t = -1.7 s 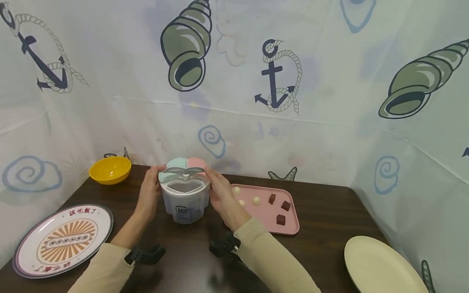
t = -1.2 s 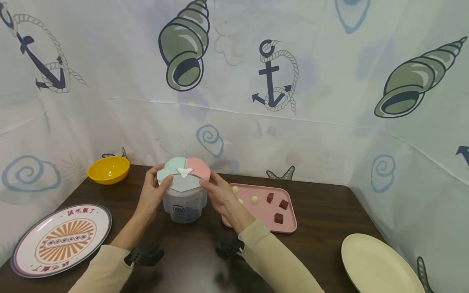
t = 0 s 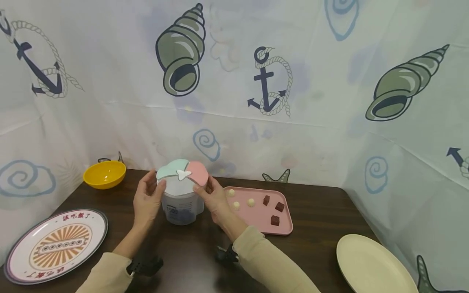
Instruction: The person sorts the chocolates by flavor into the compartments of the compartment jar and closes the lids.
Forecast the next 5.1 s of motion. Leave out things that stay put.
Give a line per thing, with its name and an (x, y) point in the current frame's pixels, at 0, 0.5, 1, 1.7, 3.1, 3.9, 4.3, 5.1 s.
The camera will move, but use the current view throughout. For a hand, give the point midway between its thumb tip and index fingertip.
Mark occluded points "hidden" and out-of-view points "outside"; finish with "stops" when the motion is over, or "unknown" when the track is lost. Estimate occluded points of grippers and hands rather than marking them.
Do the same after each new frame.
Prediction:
clear compartment jar with pink, mint and gray lids: (182, 193) (178, 196) (179, 197) stops
left hand: (154, 175) (159, 186) (152, 182) (151, 185) (148, 184) (147, 183) (147, 185) (150, 187)

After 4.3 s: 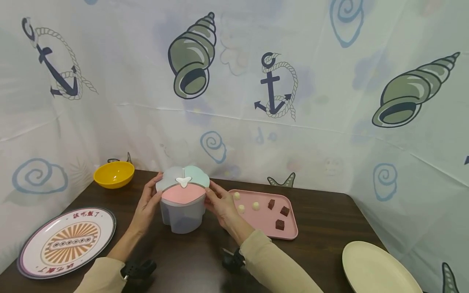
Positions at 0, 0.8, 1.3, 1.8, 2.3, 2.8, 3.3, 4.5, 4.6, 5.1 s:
metal tongs: (266, 243) (266, 243) (266, 243) (266, 243) (266, 243) (266, 243) (266, 243) (274, 207) (274, 208) (270, 212)
left hand: (156, 184) (158, 186) (159, 186) (159, 182) (160, 178) stops
right hand: (202, 184) (202, 184) (202, 184) (202, 184) (202, 184) (227, 184) (267, 241) (268, 222) stops

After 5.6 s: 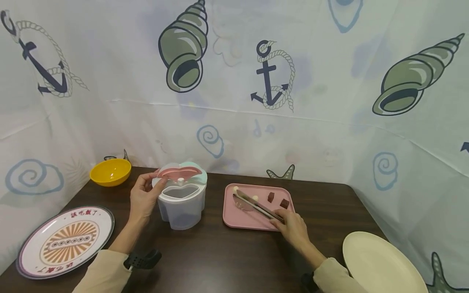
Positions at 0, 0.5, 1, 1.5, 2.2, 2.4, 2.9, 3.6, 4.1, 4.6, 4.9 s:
metal tongs: (264, 211) (248, 198) (213, 194) (222, 187) (253, 195) (253, 195) (252, 196) (255, 198) (257, 189) (222, 191) (211, 193)
round white chocolate: (239, 203) (216, 182) hidden hidden (194, 216) stops
round white chocolate: (235, 189) (235, 189) (235, 189) (235, 189) hidden hidden hidden (236, 188) (231, 173) (216, 188) (206, 198)
right hand: (265, 218) (250, 208) (219, 203) (228, 200) (255, 205) (253, 205) (253, 205) (254, 206) (258, 199) (228, 201) (217, 203)

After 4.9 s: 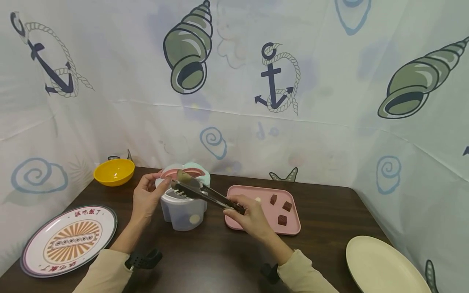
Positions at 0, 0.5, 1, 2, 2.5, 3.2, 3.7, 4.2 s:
metal tongs: (213, 196) (236, 192) (274, 206) (276, 209) (263, 194) (211, 196) (212, 196) (295, 186)
round white chocolate: (208, 199) (189, 218) stops
round white chocolate: (258, 199) (258, 199) (258, 199) (258, 201) (238, 177) (206, 202) (182, 221) (182, 221)
right hand: (219, 206) (238, 206) (275, 218) (277, 220) (264, 207) (218, 207) (220, 207) (290, 201)

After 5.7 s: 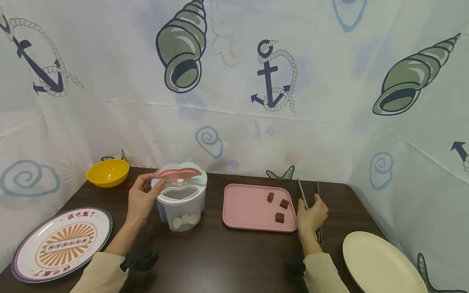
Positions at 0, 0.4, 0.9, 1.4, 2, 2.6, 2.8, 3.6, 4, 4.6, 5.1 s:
left hand: (155, 177) (155, 177) (153, 177) (152, 181) (157, 192) (156, 190) (155, 189) (156, 190) (154, 191) (148, 188) (147, 190)

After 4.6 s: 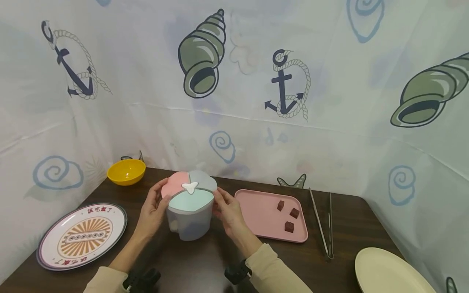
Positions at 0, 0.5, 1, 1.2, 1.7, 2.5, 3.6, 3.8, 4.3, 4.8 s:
metal tongs: (325, 224) (325, 224) (325, 224) (325, 224) (325, 224) (325, 224) (326, 220) (326, 220) (311, 208) (303, 215)
right hand: (209, 190) (207, 191) (207, 191) (208, 191) (207, 191) (253, 188) (320, 221) (321, 221) (310, 219) (303, 224)

